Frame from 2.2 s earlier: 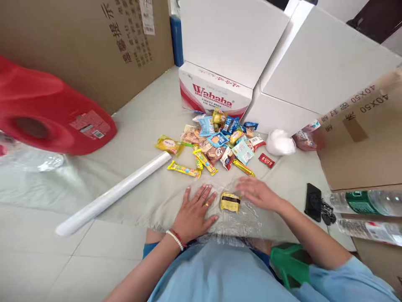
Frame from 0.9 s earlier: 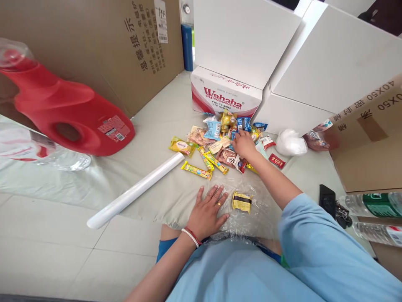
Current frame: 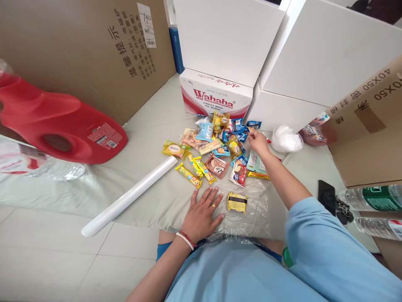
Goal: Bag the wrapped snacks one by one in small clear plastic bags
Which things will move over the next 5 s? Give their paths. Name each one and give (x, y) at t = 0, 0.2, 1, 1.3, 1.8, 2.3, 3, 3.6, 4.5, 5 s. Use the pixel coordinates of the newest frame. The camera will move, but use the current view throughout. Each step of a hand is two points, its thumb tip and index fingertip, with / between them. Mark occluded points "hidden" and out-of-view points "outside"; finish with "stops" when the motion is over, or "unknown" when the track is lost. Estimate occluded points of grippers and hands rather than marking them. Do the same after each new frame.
dark blue snack packet: (237, 126) (239, 125) (242, 207) (240, 206) (239, 211) (238, 205) (236, 212) (236, 212) (235, 212) (235, 208)
clear plastic bag: (246, 214) (246, 212) (236, 219) (232, 220) (230, 219) (231, 218) (228, 213) (235, 204) (229, 209) (234, 205)
left hand: (223, 214)/(224, 195) (223, 215)/(224, 195) (223, 220)/(224, 197) (221, 224)/(219, 200) (217, 222)/(215, 198) (218, 221)/(216, 197) (198, 253)/(218, 231) (206, 203)/(203, 207) (220, 221)/(219, 194) (221, 202)/(219, 198)
right hand: (247, 136)/(246, 135) (246, 131)/(246, 124) (240, 215)/(236, 195) (239, 210)/(232, 194) (240, 215)/(233, 200) (241, 211)/(236, 198) (248, 256)/(244, 220) (246, 189)/(244, 182) (238, 225)/(230, 209) (244, 203)/(245, 206)

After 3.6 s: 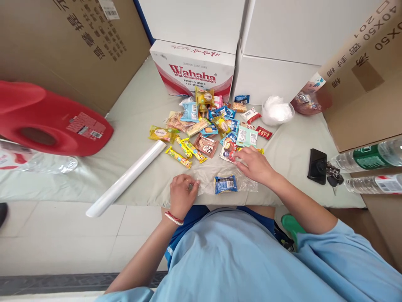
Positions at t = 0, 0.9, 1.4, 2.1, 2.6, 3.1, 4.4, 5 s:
clear plastic bag: (225, 179) (216, 184) (224, 180) (229, 175) (226, 179) (219, 183) (223, 181) (228, 182)
left hand: (198, 181)/(196, 185) (209, 194)/(207, 171) (210, 178)/(210, 176) (214, 180)/(212, 182) (213, 177)/(195, 158) (204, 181)/(203, 179) (219, 186)/(226, 179) (223, 193)/(230, 183)
right hand: (234, 163)/(232, 158) (227, 195)/(219, 183) (234, 178)/(236, 180) (221, 159)/(223, 152) (220, 166)/(219, 167) (225, 195)/(219, 194) (236, 186)/(226, 181) (233, 181)/(234, 183)

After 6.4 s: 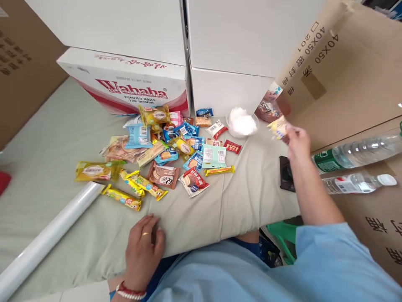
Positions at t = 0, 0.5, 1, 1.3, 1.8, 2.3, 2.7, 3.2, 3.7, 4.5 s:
yellow snack packet with dark stripe: (278, 128) (278, 121) (277, 114) (277, 111) stops
clear plastic bag: (279, 128) (278, 121) (277, 115) (277, 111) stops
clear plastic bag: hidden hidden hidden (247, 121) (183, 230) (181, 229) (186, 222) (188, 217) (188, 221) (175, 227)

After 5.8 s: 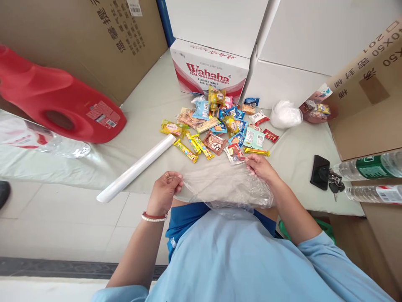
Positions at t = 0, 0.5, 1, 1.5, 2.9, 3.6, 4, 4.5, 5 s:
clear plastic bag: (227, 185) (236, 183) (237, 186) (233, 189) (221, 190) (217, 187) (222, 185) (225, 176) (232, 175)
red and white snack packet: (234, 154) (234, 154) (238, 151) (245, 172) (230, 187) (230, 187) (230, 187) (230, 187) hidden
light blue snack packet: (236, 139) (236, 139) (236, 139) (236, 139) (233, 184) (228, 183) (230, 181) stops
left hand: (185, 175)/(179, 176) (221, 182)/(225, 183) (229, 189)/(223, 171) (227, 184)/(223, 172) (198, 203)/(206, 189) (195, 209)/(208, 196) (193, 207)/(201, 206) (194, 167)/(189, 157) (226, 183)/(231, 179)
right hand: (242, 158)/(248, 162) (246, 150)/(249, 157) (233, 153)/(236, 151) (242, 179)/(238, 167) (236, 197)/(229, 180) (228, 193)/(226, 176) (244, 214)/(238, 199) (254, 174)/(253, 168) (233, 170)/(229, 169)

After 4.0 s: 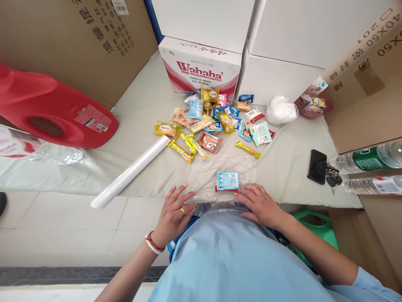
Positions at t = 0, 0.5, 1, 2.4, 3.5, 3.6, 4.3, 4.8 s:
clear plastic bag: (219, 185) (222, 175) (229, 174) (219, 181) (221, 178) (219, 177) (247, 182) (289, 126)
red and white snack packet: (218, 189) (218, 189) hidden hidden hidden hidden (248, 178) (291, 122)
light blue snack packet: (227, 180) (227, 180) (231, 181) (221, 180) (220, 177) (218, 176) (251, 191) hidden
left hand: (190, 208)/(198, 207) (189, 168)/(184, 158) (223, 183)/(228, 178) (207, 178)/(201, 171) (226, 193)/(232, 186) (215, 191)/(224, 181) (239, 198)/(248, 193) (210, 182)/(217, 176)
right hand: (241, 213)/(235, 198) (251, 172)/(250, 166) (230, 169)/(225, 168) (227, 191)/(215, 187) (232, 177)/(230, 178) (226, 174)/(222, 175) (252, 181)/(248, 174) unknown

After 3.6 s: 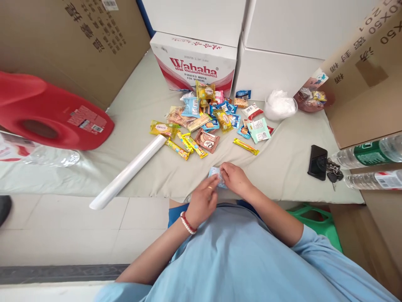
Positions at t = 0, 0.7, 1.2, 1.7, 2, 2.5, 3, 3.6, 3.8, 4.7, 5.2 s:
clear plastic bag: (216, 175) (243, 180) (287, 122) (316, 84) (315, 85) (310, 88) stops
clear plastic bag: hidden hidden hidden hidden (286, 97) (282, 108) (219, 173) (220, 170) (223, 177) (218, 170) (222, 172)
red and white snack packet: hidden (243, 177) (288, 118) (315, 83) (314, 85) (310, 88) stops
light blue snack packet: (215, 174) (249, 188) hidden hidden hidden hidden hidden hidden hidden hidden hidden
left hand: (213, 189)/(221, 179) (237, 196)/(246, 190) (208, 181)/(214, 174) (207, 181)/(215, 170) (207, 181)/(214, 174) (205, 178)/(210, 176) (214, 179)/(213, 175) (221, 176)/(220, 178) (218, 173)/(216, 174) (213, 170)/(213, 174) (201, 166)/(206, 170)
right hand: (223, 171)/(220, 173) (250, 178)/(246, 171) unknown

